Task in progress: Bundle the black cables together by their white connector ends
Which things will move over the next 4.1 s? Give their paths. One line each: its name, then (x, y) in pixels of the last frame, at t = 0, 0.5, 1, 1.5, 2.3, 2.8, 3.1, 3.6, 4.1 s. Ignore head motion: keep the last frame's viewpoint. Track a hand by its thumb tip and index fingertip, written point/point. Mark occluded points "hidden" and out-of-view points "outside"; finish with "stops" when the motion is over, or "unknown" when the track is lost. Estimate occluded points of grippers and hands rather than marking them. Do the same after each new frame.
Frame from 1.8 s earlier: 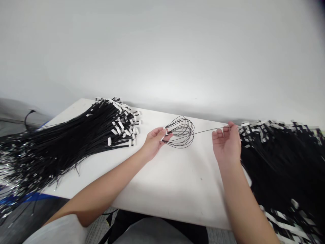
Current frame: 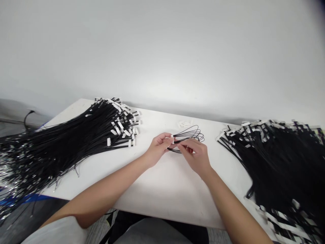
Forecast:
bundle of black cables with white ends: (187, 137) (184, 139) (193, 148) (206, 154) outside outside hidden hidden hidden
left hand: (172, 139)/(173, 138) (173, 138)/(174, 138) (176, 148)/(177, 141) (178, 153)/(178, 155) (182, 169)/(186, 162) (183, 168)/(185, 163) (182, 169)/(185, 164) (181, 172)/(183, 168) (180, 171)/(181, 167)
right hand: (181, 146)/(178, 147) (185, 143)/(185, 136) (221, 127)/(210, 131) (278, 134)/(265, 144) outside outside unknown

